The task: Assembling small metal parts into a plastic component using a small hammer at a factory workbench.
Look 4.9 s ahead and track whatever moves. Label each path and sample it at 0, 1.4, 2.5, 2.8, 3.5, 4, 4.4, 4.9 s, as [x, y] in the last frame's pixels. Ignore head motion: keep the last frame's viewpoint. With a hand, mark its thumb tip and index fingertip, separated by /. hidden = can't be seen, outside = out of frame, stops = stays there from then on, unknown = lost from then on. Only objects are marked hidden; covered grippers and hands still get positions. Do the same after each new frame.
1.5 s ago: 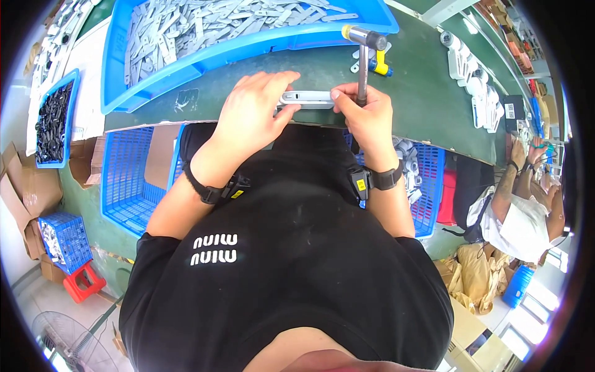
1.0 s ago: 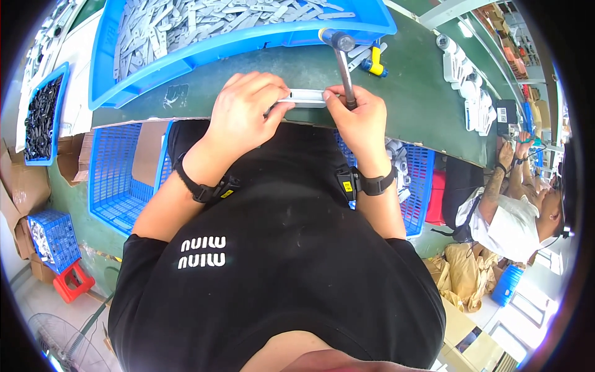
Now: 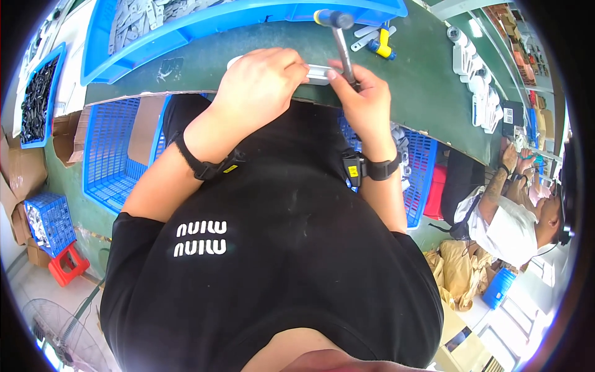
small mallet with yellow and black head: [344, 54] [370, 92] [345, 91] [396, 83] [424, 83] [338, 74] [340, 71] [430, 103]
white plastic handheld fan body: [311, 74] [312, 73] [301, 54] [306, 54] [307, 55] [300, 55] stops
grey flat cover strip: [316, 72] [318, 70] [281, 53] [287, 53] [289, 54] [285, 53] [285, 54] [275, 58]
left hand: [298, 80]/[298, 73] [301, 75]/[296, 71] [268, 64]/[272, 47] [269, 63]/[276, 53] [271, 62]/[277, 53] [270, 62]/[275, 52] [271, 63]/[277, 53] [272, 66]/[276, 48]
right hand: [334, 73]/[334, 65] [362, 118]/[364, 123] [350, 126]/[345, 110] [361, 113]/[358, 96] [380, 100]/[379, 85] [355, 106]/[352, 92] [351, 107]/[348, 99] [369, 119]/[370, 106]

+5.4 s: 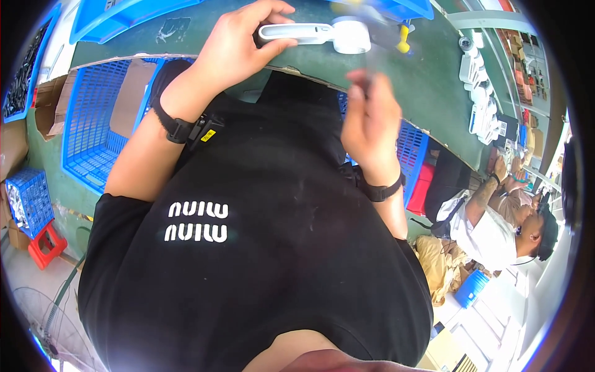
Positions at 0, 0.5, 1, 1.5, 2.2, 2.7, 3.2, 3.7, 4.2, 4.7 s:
small mallet with yellow and black head: [372, 58] [381, 58] [370, 77] [409, 47] [405, 55] [398, 57] [400, 59] [405, 63] [405, 43] [383, 20]
white plastic handheld fan body: [321, 34] [321, 36] [321, 35] [308, 34] [293, 24] [293, 24] [293, 24] [293, 24] [293, 24] [294, 30]
grey flat cover strip: [292, 32] [293, 34] [296, 33] [280, 34] hidden hidden hidden hidden hidden hidden
grey flat cover strip: hidden hidden hidden hidden hidden hidden hidden hidden [338, 39] [314, 30]
left hand: [295, 38]/[295, 10] [291, 44]/[293, 13] [295, 44]/[291, 16] [267, 47]/[272, 28] [339, 8]/[340, 3] outside outside outside [304, 24]/[316, 15] [297, 37]/[307, 5]
right hand: [353, 91]/[351, 78] [367, 96]/[366, 91] [336, 100]/[337, 95] [385, 72]/[386, 68] [381, 75]/[383, 73] [374, 79]/[377, 74] [378, 83]/[379, 74] [381, 84]/[383, 76] [369, 54]/[357, 42] [349, 32]/[349, 38]

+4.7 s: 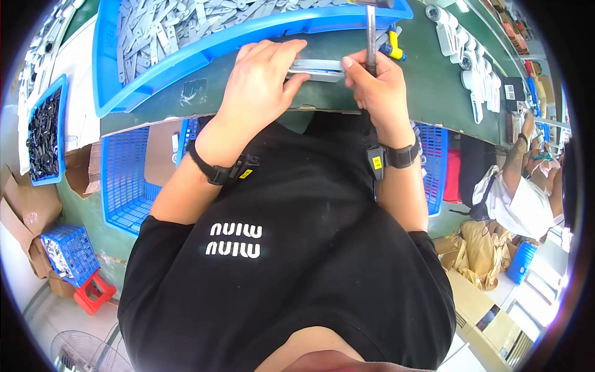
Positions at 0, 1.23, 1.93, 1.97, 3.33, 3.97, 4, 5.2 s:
small mallet with yellow and black head: [371, 37] [352, 42] [430, 104] [426, 109] [387, 99] [350, 92] [353, 91] [387, 98]
white plastic handheld fan body: [299, 71] [316, 71] [319, 71] [321, 71] [316, 75] [321, 69] stops
grey flat cover strip: [316, 65] [325, 68] [328, 67] [329, 68] [310, 92] [305, 67] [305, 66] [298, 68]
left hand: [303, 75]/[303, 46] [308, 76]/[316, 64] [310, 74]/[314, 68] [311, 74]/[315, 68] [295, 91]/[315, 90] [291, 77]/[297, 66] [290, 77]/[297, 66] [297, 77]/[295, 56]
right hand: [346, 59]/[347, 64] [334, 66]/[337, 66] [397, 112]/[384, 120] [390, 114]/[382, 121] [368, 130]/[366, 119] [368, 115]/[363, 109] [365, 116]/[360, 111] [359, 124]/[355, 117]

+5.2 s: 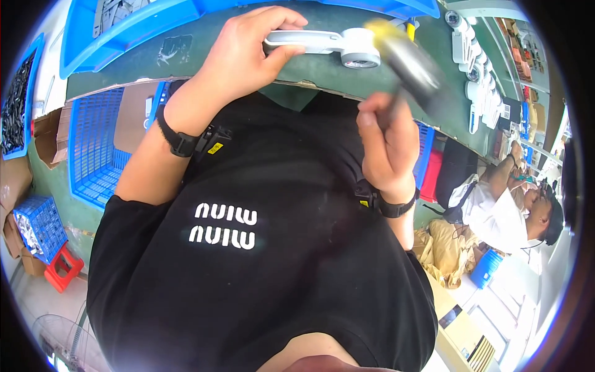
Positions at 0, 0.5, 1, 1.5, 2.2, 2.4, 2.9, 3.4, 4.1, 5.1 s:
small mallet with yellow and black head: [400, 91] [358, 63] [362, 65] [400, 94] [432, 83] [458, 91] hidden hidden [375, 40] [402, 61]
white plastic handheld fan body: [330, 44] [328, 44] [323, 44] [332, 46] [322, 55] [212, 121] [136, 108] [135, 152] hidden hidden
white plastic handheld fan body: [475, 106] [475, 106] [475, 106] [475, 106] [475, 106] [475, 106] [469, 99] [461, 91] [306, 47] [317, 50]
grey flat cover strip: [302, 37] [302, 39] [298, 39] [304, 42] [294, 56] hidden hidden hidden hidden hidden
left hand: [299, 47]/[302, 23] [296, 49]/[303, 16] [303, 51]/[306, 16] [299, 51]/[311, 19] [277, 67]/[289, 48] [171, 105]/[179, 91] [108, 127]/[109, 127] [127, 147]/[132, 153] [185, 132]/[189, 118] outside
right hand: [362, 111]/[361, 103] [354, 101]/[351, 95] [351, 104]/[346, 98] [358, 109]/[359, 106] [405, 95]/[404, 92] [448, 106]/[461, 102] [471, 125]/[473, 124] [471, 133]/[463, 131] [356, 59]/[354, 57] [365, 74]/[366, 66]

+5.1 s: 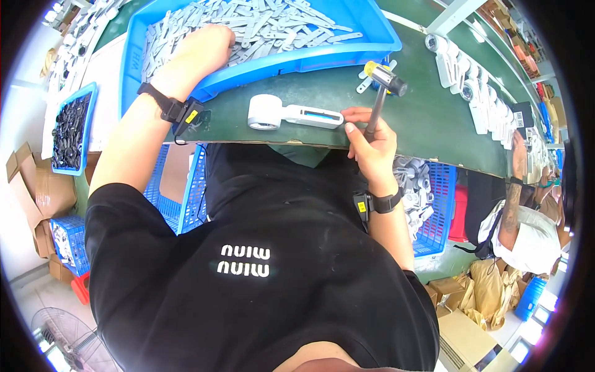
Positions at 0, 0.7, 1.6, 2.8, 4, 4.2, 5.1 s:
small mallet with yellow and black head: [378, 104] [380, 99] [354, 83] [359, 90] [383, 141] [384, 144] [350, 109]
white plastic handheld fan body: [293, 114] [305, 114] [307, 116] [325, 115] [323, 123] [327, 123] [327, 126]
grey flat cover strip: hidden [323, 104] [319, 111] [334, 113] [335, 121] [337, 122] [334, 126]
left hand: [224, 49]/[228, 43] [299, 98]/[299, 93] [305, 118]/[303, 108] [317, 121]/[316, 119] [315, 123]/[328, 111] [322, 127]/[332, 113] [319, 129]/[330, 114]
right hand: [348, 126]/[347, 118] [351, 121]/[346, 104] [338, 110]/[342, 114] [350, 112]/[351, 116] [371, 162]/[372, 172] [367, 163]/[368, 168] [335, 137]/[339, 127]

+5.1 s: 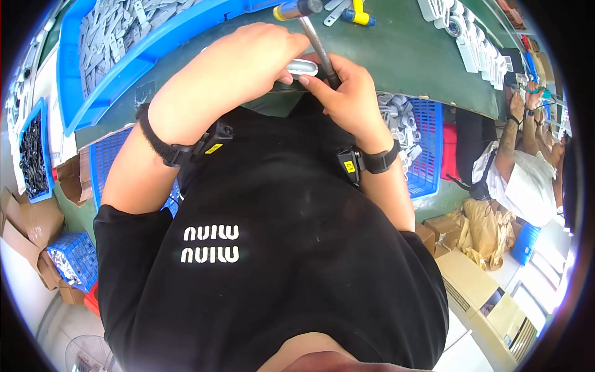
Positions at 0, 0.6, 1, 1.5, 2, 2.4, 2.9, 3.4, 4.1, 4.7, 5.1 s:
small mallet with yellow and black head: [316, 45] [350, 41] [347, 39] [344, 35] [319, 43] [319, 48] [333, 53] [340, 51] [360, 48] [320, 46] [321, 44]
white plastic handheld fan body: [290, 67] [250, 47] [258, 51] [271, 57] [245, 63] [240, 62] [274, 61] [242, 59] [246, 59] [229, 62] [229, 61]
left hand: [281, 73]/[292, 53] [302, 75]/[298, 68] [234, 61]/[239, 51] [39, 72]/[32, 78] [292, 70]/[298, 61] [294, 72]/[308, 60] [284, 71]/[293, 50] [305, 72]/[303, 61] [306, 60]/[295, 44] [297, 65]/[296, 53] [299, 70]/[292, 64]
right hand: [303, 79]/[307, 67] [323, 75]/[329, 61] [323, 70]/[327, 59] [319, 75]/[321, 60] [302, 77]/[306, 62] [302, 77]/[305, 65] [306, 74]/[313, 59] [312, 69]/[318, 59] [319, 71]/[324, 62] [315, 68]/[314, 61] [315, 68]/[313, 61]

